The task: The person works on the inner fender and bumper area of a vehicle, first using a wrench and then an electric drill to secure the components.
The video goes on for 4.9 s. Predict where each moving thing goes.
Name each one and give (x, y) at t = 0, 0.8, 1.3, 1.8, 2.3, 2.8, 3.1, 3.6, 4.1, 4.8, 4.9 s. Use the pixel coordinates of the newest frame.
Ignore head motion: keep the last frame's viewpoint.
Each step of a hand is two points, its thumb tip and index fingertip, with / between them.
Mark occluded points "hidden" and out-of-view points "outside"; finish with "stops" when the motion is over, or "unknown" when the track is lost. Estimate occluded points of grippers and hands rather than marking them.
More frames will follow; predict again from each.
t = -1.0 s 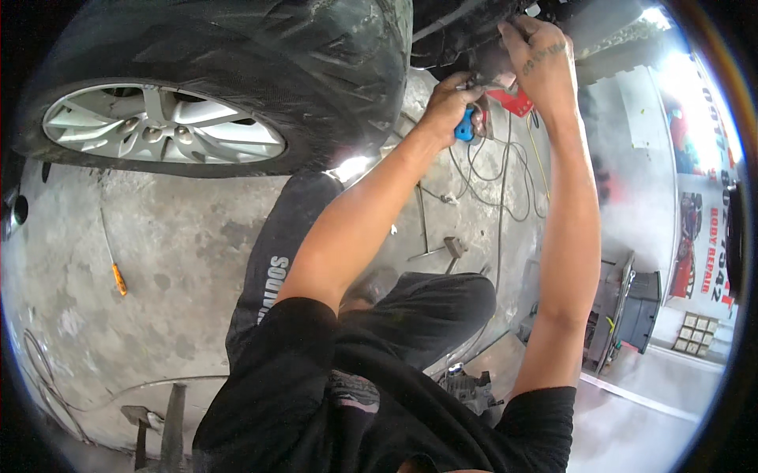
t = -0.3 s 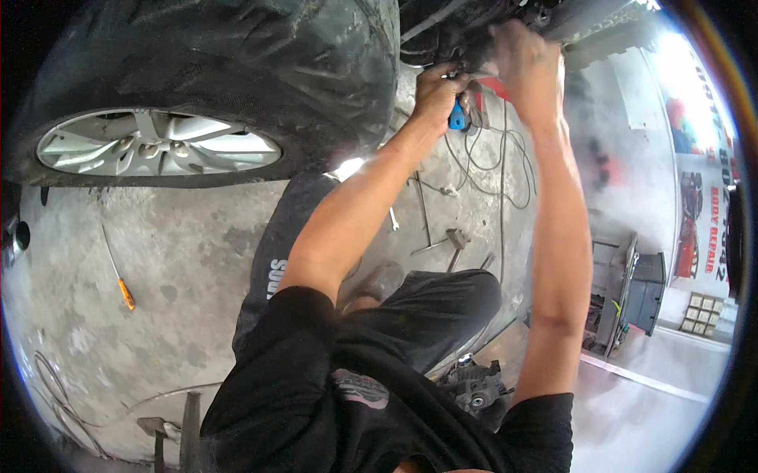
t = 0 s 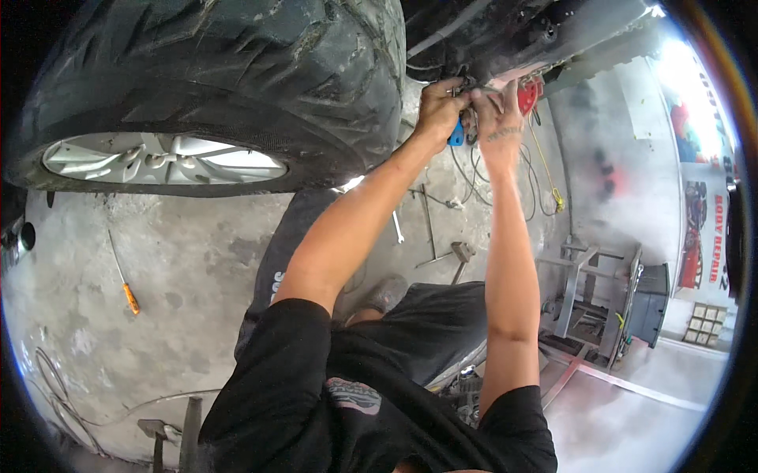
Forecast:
blue-handled screwdriver: (456, 131) (456, 116) (455, 121) (447, 130) (452, 124) (450, 131) (449, 135) (455, 131) (458, 125) stops
left hand: (473, 88)/(473, 83) (460, 63)/(466, 80) (458, 66)/(466, 83) (451, 69)/(459, 86) (451, 74)/(455, 72) (450, 87)/(470, 72) (451, 92)/(468, 69) (462, 78)/(469, 89) (465, 68)/(470, 83) (468, 70)/(466, 76) (468, 69)/(467, 74)

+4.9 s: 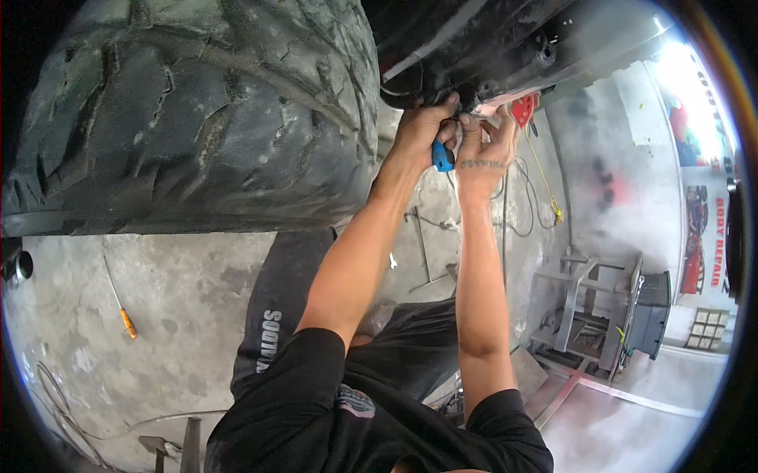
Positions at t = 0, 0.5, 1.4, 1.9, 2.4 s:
small metal wrench: (476, 117) (474, 115) (469, 116) (456, 115) hidden
right hand: (464, 113)/(496, 102) (466, 109)/(501, 91) (507, 108)/(538, 86) (494, 111)/(549, 70) (472, 107)/(533, 59)

